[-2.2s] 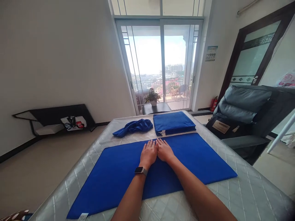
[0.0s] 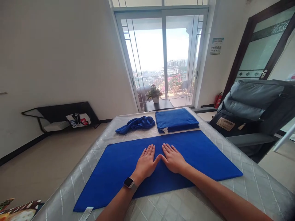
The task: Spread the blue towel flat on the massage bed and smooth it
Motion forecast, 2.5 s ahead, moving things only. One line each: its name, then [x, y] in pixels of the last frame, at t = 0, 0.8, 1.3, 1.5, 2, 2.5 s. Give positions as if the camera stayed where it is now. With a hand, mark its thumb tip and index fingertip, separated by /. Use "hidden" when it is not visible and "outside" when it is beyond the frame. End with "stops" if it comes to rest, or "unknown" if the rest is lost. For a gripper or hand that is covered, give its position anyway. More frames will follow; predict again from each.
left hand: [160, 156]/[156, 147] [101, 179]/[104, 169] [121, 165]/[117, 156] [151, 146]/[149, 142] [159, 141]/[158, 138] [146, 145]/[146, 140]
right hand: [161, 155]/[162, 146] [208, 149]/[208, 141] [194, 147]/[192, 139] [165, 144]/[165, 137] [157, 147]/[157, 138] unknown

